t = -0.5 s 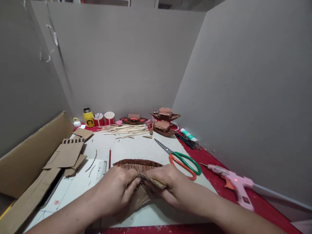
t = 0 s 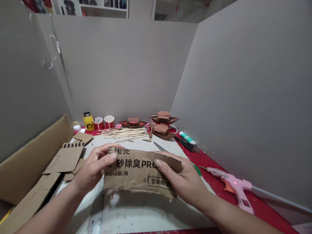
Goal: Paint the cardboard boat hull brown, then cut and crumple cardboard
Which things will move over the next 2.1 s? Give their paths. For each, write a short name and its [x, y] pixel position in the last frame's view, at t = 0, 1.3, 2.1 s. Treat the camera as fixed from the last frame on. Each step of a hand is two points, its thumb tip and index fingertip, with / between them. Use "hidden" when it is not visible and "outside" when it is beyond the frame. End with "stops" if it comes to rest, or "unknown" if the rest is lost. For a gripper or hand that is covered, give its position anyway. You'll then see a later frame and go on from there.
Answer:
printed cardboard piece: [141, 172] [140, 191] [148, 191]
left hand: [119, 155]/[123, 153] [138, 170]/[142, 174] [142, 168]/[147, 165]
right hand: [155, 159]/[150, 162] [141, 171]/[147, 184] [142, 168]/[143, 179]

